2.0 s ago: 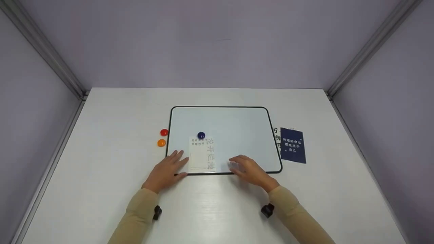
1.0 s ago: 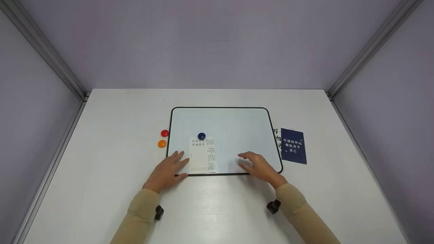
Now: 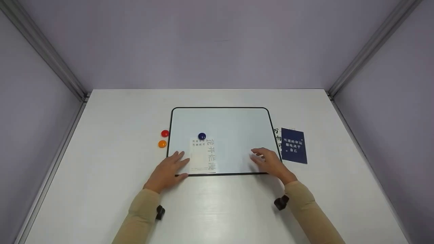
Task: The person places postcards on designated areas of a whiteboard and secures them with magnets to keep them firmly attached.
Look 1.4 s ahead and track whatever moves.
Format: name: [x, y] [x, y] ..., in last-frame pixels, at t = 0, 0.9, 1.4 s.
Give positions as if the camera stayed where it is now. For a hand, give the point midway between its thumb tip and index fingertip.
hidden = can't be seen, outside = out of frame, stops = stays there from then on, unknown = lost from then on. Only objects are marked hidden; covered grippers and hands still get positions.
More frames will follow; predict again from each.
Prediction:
right hand: [251, 153] [265, 149] [275, 149]

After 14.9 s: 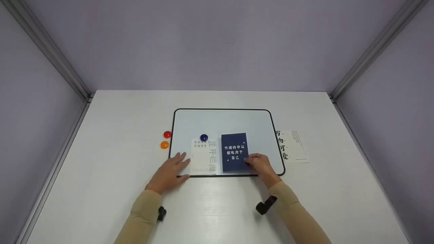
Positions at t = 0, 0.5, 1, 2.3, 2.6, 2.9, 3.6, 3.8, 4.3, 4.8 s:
right hand: [246, 158] [243, 160] [243, 161] [243, 163] [244, 163] [244, 163] [246, 162] [245, 162] [239, 164] [234, 168]

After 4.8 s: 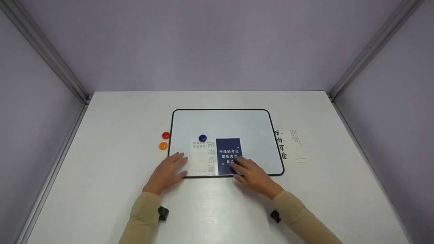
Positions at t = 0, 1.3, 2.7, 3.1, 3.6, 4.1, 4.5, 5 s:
left hand: [188, 164] [177, 156] [164, 147] stops

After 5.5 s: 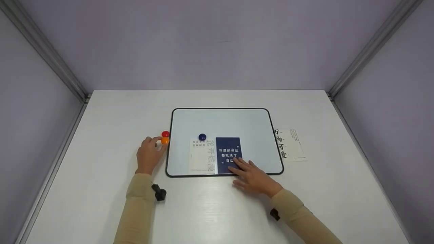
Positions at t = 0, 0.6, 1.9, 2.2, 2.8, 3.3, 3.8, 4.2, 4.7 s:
orange round magnet: [165, 140] [171, 141] [188, 141] [191, 141] [198, 140] [204, 138] [212, 138] [215, 139] [220, 139]
left hand: [166, 141] [172, 141] [188, 141] [192, 141] [198, 140] [205, 139] [211, 138] [214, 139] [219, 139]

